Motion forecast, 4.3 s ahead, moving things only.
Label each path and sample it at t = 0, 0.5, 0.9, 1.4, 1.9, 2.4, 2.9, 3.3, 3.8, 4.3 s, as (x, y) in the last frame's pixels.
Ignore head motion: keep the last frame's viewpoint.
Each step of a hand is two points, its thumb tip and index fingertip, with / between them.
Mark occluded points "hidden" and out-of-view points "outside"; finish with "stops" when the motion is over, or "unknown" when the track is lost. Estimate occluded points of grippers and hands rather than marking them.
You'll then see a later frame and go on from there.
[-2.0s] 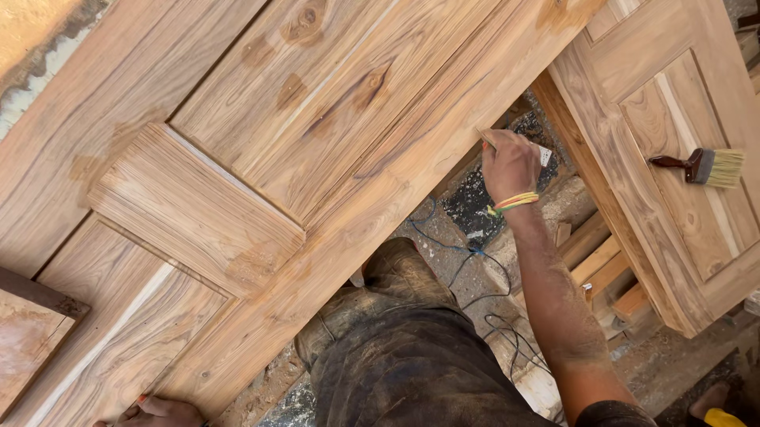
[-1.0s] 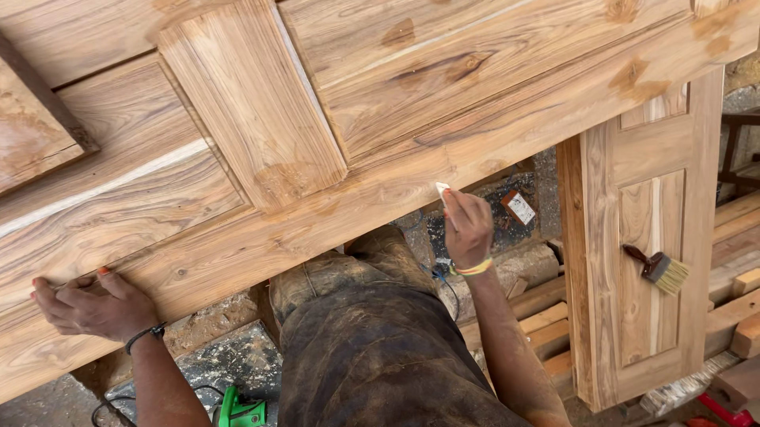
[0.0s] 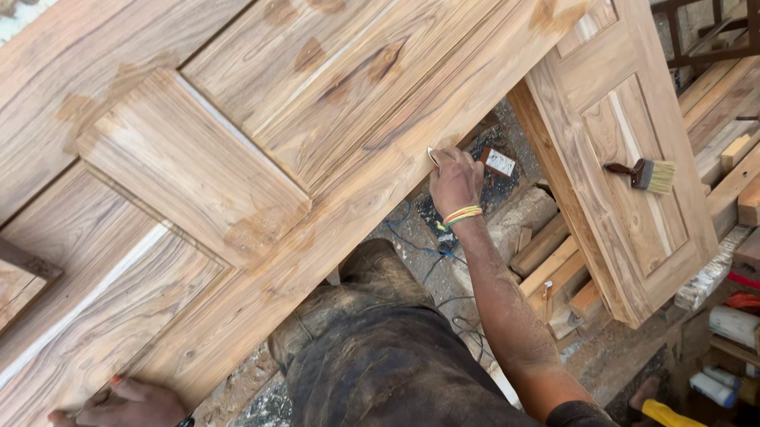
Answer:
small flat putty scraper: (433, 158) (372, 214) (486, 137) (431, 164) (415, 174) (419, 166) (386, 178) (348, 222) (337, 227) (347, 237)
left hand: (120, 372)/(91, 399) (130, 374)/(107, 400) (155, 358)/(125, 392) (175, 346)/(162, 364) (179, 327)/(165, 347) (183, 326)/(169, 345) (189, 319)/(179, 340) (190, 311)/(179, 327) (197, 300)/(184, 314) (197, 303)/(181, 316)
right hand: (434, 169)/(433, 154) (377, 220)/(371, 206) (486, 146)/(480, 138) (437, 170)/(431, 159) (415, 187)/(408, 172) (416, 176)/(409, 164) (390, 186)/(388, 175) (361, 228)/(346, 218) (347, 232)/(328, 228) (364, 240)/(334, 234)

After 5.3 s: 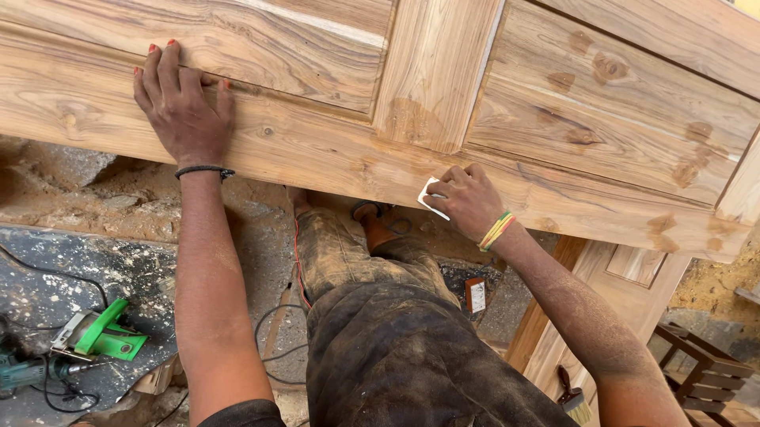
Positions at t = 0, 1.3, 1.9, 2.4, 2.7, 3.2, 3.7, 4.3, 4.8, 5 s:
small flat putty scraper: (432, 197) outside outside (463, 107) (525, 193) (584, 231) (506, 188) (494, 184) (504, 188) (509, 192)
left hand: (219, 87)/(205, 89) (225, 107)/(194, 83) (224, 107)/(194, 87) (208, 106)/(169, 88) (223, 158)/(192, 153) (373, 88)/(353, 73) (328, 34)/(295, 22) (338, 40)/(308, 40) (328, 48)/(301, 49) (329, 49)/(300, 49)
right hand: (443, 204)/(427, 199) outside outside (471, 115)/(464, 97) (540, 199)/(530, 182) (585, 240)/(587, 226) (507, 200)/(510, 184) (500, 197)/(496, 180) (506, 195)/(504, 184) (509, 201)/(506, 191)

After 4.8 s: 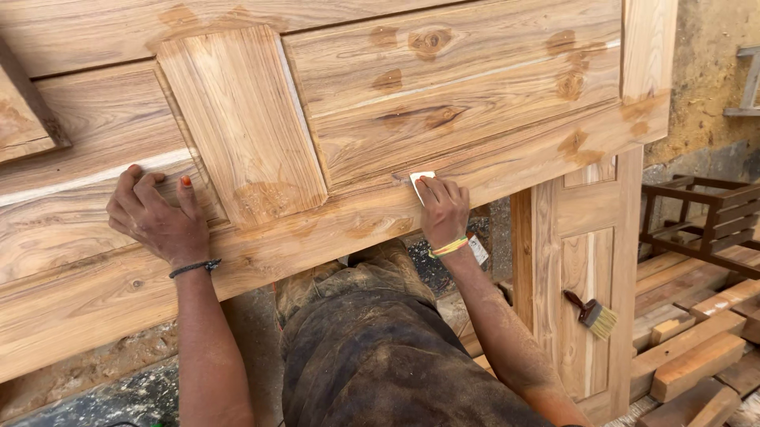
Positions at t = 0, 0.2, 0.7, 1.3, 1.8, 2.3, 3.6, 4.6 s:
small flat putty scraper: (422, 184) (428, 185) (440, 187) (453, 170) (483, 177) (378, 172) (453, 172) (457, 161)
left hand: (182, 180)/(163, 188) (182, 180)/(162, 191) (187, 195)/(164, 204) (162, 194)/(135, 206) (162, 198)/(131, 202) (161, 195)/(128, 200) (121, 187)/(72, 197) (111, 183)/(62, 191)
right hand: (427, 189)/(420, 180) (433, 192)/(425, 186) (444, 198)/(436, 185) (459, 186)/(451, 171) (481, 180)/(480, 172) (387, 169)/(391, 167) (454, 176)/(451, 168) (456, 169)/(459, 156)

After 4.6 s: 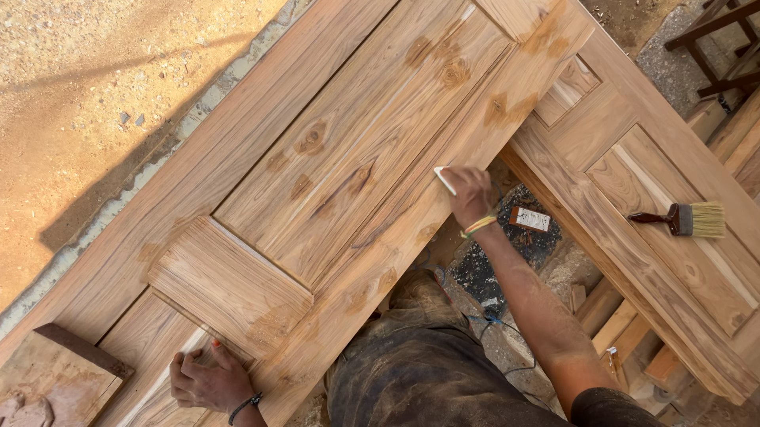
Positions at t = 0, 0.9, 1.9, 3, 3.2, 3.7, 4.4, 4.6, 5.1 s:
small flat putty scraper: (444, 179) (420, 183) (443, 188) (377, 235) (368, 249) (461, 174) (485, 143) (538, 92) (549, 70)
left hand: (214, 341)/(194, 361) (256, 223)/(229, 223) (262, 216)/(238, 213) (258, 221)/(234, 219) (256, 223)/(231, 220) (248, 212)/(222, 214) (245, 206)/(222, 216) (242, 204)/(219, 215) (235, 202)/(203, 218)
right hand: (448, 186)/(443, 174) (422, 191)/(423, 187) (451, 194)/(443, 180) (378, 244)/(379, 233) (372, 253)/(373, 244) (464, 174)/(455, 169) (487, 141)/(480, 137) (537, 95)/(535, 86) (548, 83)/(548, 68)

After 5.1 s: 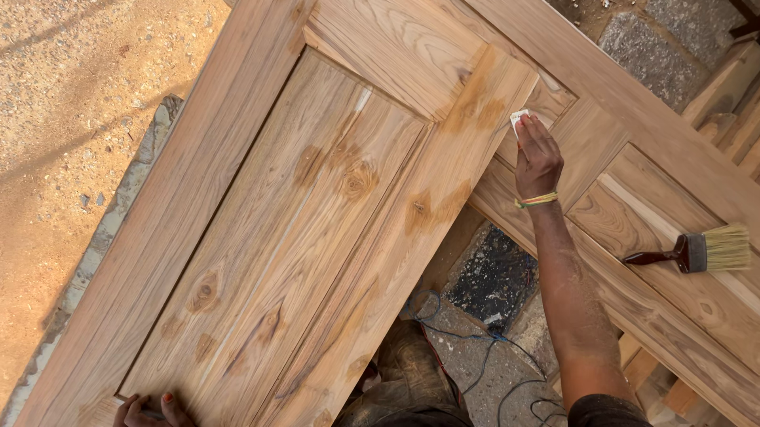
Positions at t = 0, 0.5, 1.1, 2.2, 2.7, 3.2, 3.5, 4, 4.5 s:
small flat putty scraper: (520, 121) (554, 111) (507, 184) (543, 97) (490, 210) (555, 101) (517, 161) (379, 211) (182, 406)
left hand: (162, 377)/(138, 396) (174, 386)/(148, 399) (188, 404)/(165, 417) (177, 403)/(159, 418) (177, 404)/(163, 409) (190, 397)/(182, 405) (192, 392)/(177, 396) outside outside
right hand: (523, 137)/(517, 121) (560, 126)/(553, 111) (522, 193)/(514, 182) (545, 106)/(535, 100) (500, 216)/(487, 204) (556, 110)/(546, 100) (520, 164)/(514, 151) (382, 217)/(379, 203) (181, 414)/(177, 395)

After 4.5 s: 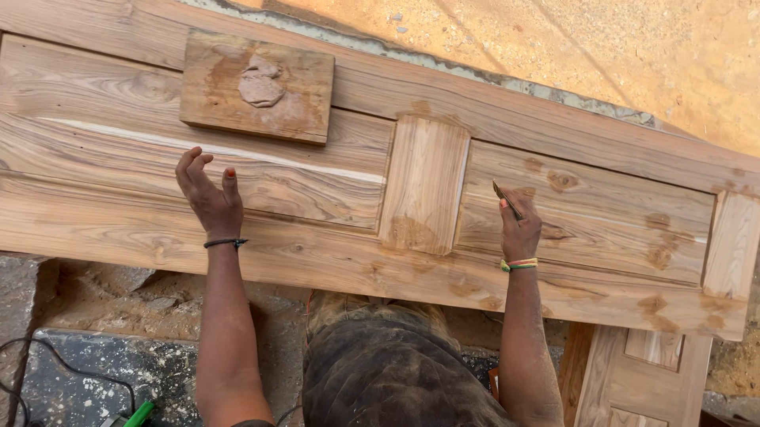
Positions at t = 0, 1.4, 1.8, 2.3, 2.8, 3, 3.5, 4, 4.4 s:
small flat putty scraper: (503, 198) (256, 132) (263, 134) (324, 176) (473, 237) (483, 248) (490, 245) (480, 240) (375, 217)
wooden board with putty lump: (258, 87) (258, 87) (258, 87) (258, 87) (258, 87) (236, 110) (218, 131) (203, 96) (131, 26)
left hand: (234, 170)/(213, 159) (248, 163)/(213, 145) (252, 161)/(216, 142) (251, 161)/(217, 145) (245, 164)/(210, 147) (281, 172)/(254, 149) (340, 189)/(311, 156) (321, 168)/(276, 139) (222, 138)/(166, 120)
right hand: (502, 201)/(505, 191) (272, 139)/(250, 129) (276, 140)/(262, 139) (333, 174)/(324, 173) (480, 237)/(479, 230) (488, 250)/(488, 244) (495, 250)/(492, 240) (483, 243)/(484, 234) (377, 218)/(380, 208)

